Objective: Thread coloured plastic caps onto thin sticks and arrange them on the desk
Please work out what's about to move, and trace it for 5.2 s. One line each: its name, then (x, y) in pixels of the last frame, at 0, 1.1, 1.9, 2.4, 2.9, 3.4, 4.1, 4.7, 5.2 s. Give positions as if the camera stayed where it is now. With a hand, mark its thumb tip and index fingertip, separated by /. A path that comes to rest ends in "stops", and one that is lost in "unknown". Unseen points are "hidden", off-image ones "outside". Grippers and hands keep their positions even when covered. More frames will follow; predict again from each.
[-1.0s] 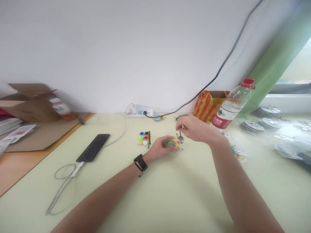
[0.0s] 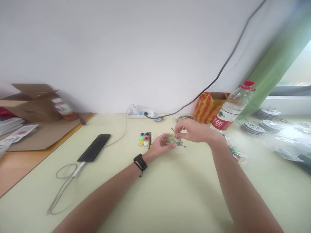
clear plastic bag of coloured pieces: (174, 140) (170, 149) (175, 151) (167, 161) (169, 161) (170, 163) (170, 169) stops
black stick with threaded black cap: (177, 137) (172, 145) (174, 151) (166, 162) (169, 163) (169, 164) (169, 165) (167, 165) (166, 166)
left hand: (176, 146)/(175, 137) (170, 139)/(174, 140) (168, 154)/(167, 143) (162, 154)/(161, 154) (164, 152)/(157, 156) (164, 151)/(162, 147) (164, 153)/(162, 147) (163, 148)/(162, 147) (164, 149)/(162, 146)
right hand: (180, 132)/(179, 136) (179, 138)/(180, 123) (178, 143)/(174, 149) (173, 146)/(172, 157) (172, 146)/(174, 155) (171, 149)/(172, 151) (171, 150)/(172, 153) (172, 148)/(173, 153) (174, 148)/(173, 150)

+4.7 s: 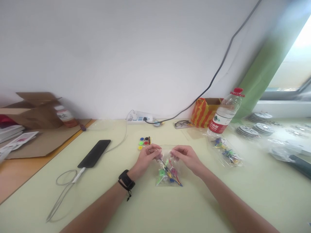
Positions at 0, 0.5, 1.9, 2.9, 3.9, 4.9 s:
right hand: (171, 151)/(171, 156) (172, 151)/(172, 153) (173, 151)/(173, 147) (171, 151)/(172, 155) (172, 150)/(172, 154) (174, 151)/(173, 148)

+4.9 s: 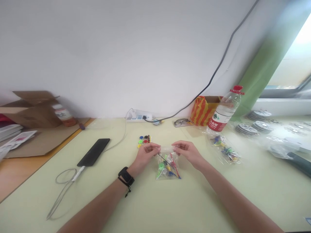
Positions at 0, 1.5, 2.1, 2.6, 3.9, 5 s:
clear plastic bag of coloured pieces: (168, 164) (166, 161) (165, 161) (166, 162) (170, 169) (168, 172)
left hand: (161, 149)/(161, 148) (159, 147)/(160, 146) (160, 149)/(160, 147) (159, 150)/(160, 150) (165, 155)/(166, 159) (167, 158)/(167, 160)
right hand: (174, 149)/(172, 146) (175, 147)/(172, 146) (172, 150)/(172, 149) (174, 150)/(172, 151) (172, 155)/(174, 160) (172, 159)/(174, 160)

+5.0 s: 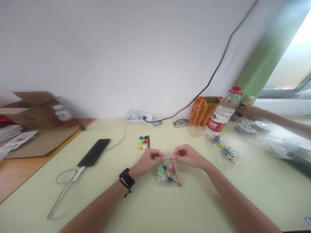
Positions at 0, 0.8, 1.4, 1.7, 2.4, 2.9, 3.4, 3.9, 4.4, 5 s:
clear plastic bag of coloured pieces: (168, 172) (171, 171) (185, 150) (184, 146) (205, 150) (210, 145) stops
black stick with threaded black cap: (166, 168) (170, 166) (182, 147) (183, 144) hidden hidden hidden hidden hidden hidden
red plastic cap: (145, 142) (145, 142) (145, 142) (145, 142) (145, 142) (145, 142) (149, 144) (152, 146) (155, 149) (163, 155)
yellow plastic cap: (139, 146) (139, 146) (139, 146) (139, 146) (139, 146) (139, 146) hidden hidden hidden (153, 155)
green plastic cap: (140, 142) (140, 142) (140, 142) (140, 142) (140, 142) (140, 142) hidden hidden hidden (157, 151)
white plastic cap: (144, 146) (144, 146) (144, 146) (144, 146) (144, 146) (144, 146) (147, 148) (150, 150) (152, 153) (158, 155)
blue plastic cap: (141, 138) (141, 138) (141, 138) (141, 138) (141, 138) (141, 138) (141, 138) (141, 138) (149, 140) hidden
black plastic cap: (146, 137) (146, 137) (146, 137) (146, 137) (146, 137) (146, 137) (149, 139) (152, 140) (154, 141) (165, 150)
thin black stick: (149, 142) (149, 142) (149, 142) (149, 142) (149, 142) (149, 142) (152, 145) (155, 147) (160, 145) (174, 157)
thin green stick: hidden hidden hidden hidden hidden hidden hidden (153, 151) (157, 149) (163, 163)
thin blue stick: hidden hidden hidden hidden hidden hidden hidden hidden (158, 149) (159, 164)
left hand: (167, 159)/(167, 160) (166, 156)/(163, 159) (167, 157)/(162, 163) (168, 160)/(163, 166) (168, 161)/(163, 165) (167, 160)/(163, 165) (155, 150)/(153, 141) (156, 152)/(158, 144) (158, 155)/(158, 144) (161, 157)/(164, 147)
right hand: (171, 159)/(173, 161) (174, 158)/(176, 160) (187, 139)/(188, 144) (183, 145)/(182, 148) (189, 151)/(186, 150) (195, 146)/(194, 147) (176, 150)/(176, 141) (183, 144)/(188, 140) (176, 151)/(175, 143) (170, 161)/(168, 157)

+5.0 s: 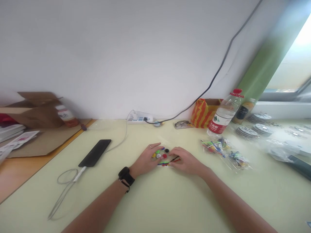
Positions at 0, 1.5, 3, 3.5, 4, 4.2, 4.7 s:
yellow plastic cap: (154, 155) (152, 155) (148, 145) stops
green plastic cap: (158, 152) hidden (157, 144) stops
white plastic cap: (159, 156) hidden (156, 148) stops
thin red stick: (164, 165) hidden (167, 155) (165, 157) (166, 157) (167, 157) (168, 161)
thin black stick: (175, 159) (184, 162) (176, 145) stops
thin green stick: (165, 164) (173, 151) (172, 146) stops
thin blue stick: (160, 164) (172, 152) (172, 143) stops
left hand: (163, 158)/(165, 148) (159, 155)/(163, 153) (170, 162)/(170, 156) (169, 160)/(171, 158) (170, 161)/(172, 155) (169, 160)/(171, 156) (170, 163)/(169, 161)
right hand: (171, 162)/(169, 158) (180, 151)/(177, 151) (172, 157)/(169, 153) (170, 157)/(172, 159) (170, 155)/(171, 156) (170, 157)/(170, 158) (170, 159)/(172, 158)

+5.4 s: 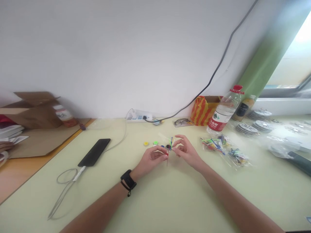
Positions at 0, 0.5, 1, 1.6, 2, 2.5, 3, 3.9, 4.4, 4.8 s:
red plastic cap: (166, 155) (166, 153) (162, 149) (150, 139) (144, 136) (144, 135) (139, 139) (136, 144) (134, 147) (134, 147)
yellow plastic cap: (146, 144) (146, 144) (146, 144) (146, 144) (146, 144) (146, 144) (146, 144) hidden hidden (160, 147)
white plastic cap: (155, 147) (155, 147) (155, 147) (155, 147) (155, 147) (155, 147) (155, 147) (155, 147) (158, 150) (162, 153)
thin red stick: (168, 158) (169, 157) (166, 149) (151, 140) (143, 135) (143, 131) (139, 138) (132, 148) stops
left hand: (168, 157)/(168, 155) (166, 155)/(166, 151) (162, 150)/(164, 147) (148, 138)/(152, 137) (142, 134)/(144, 136) (140, 134)/(143, 132) (141, 133)/(143, 135) (153, 147)/(153, 142) (160, 153)/(161, 150) (158, 153)/(161, 144)
right hand: (173, 150)/(173, 141) (172, 152)/(171, 145) (174, 147)/(176, 152) (174, 154)/(170, 154) (175, 154)/(171, 154) (175, 153)/(172, 154) (179, 146)/(177, 148) (181, 143)/(178, 140) (177, 148)/(173, 148) (176, 151)/(174, 152)

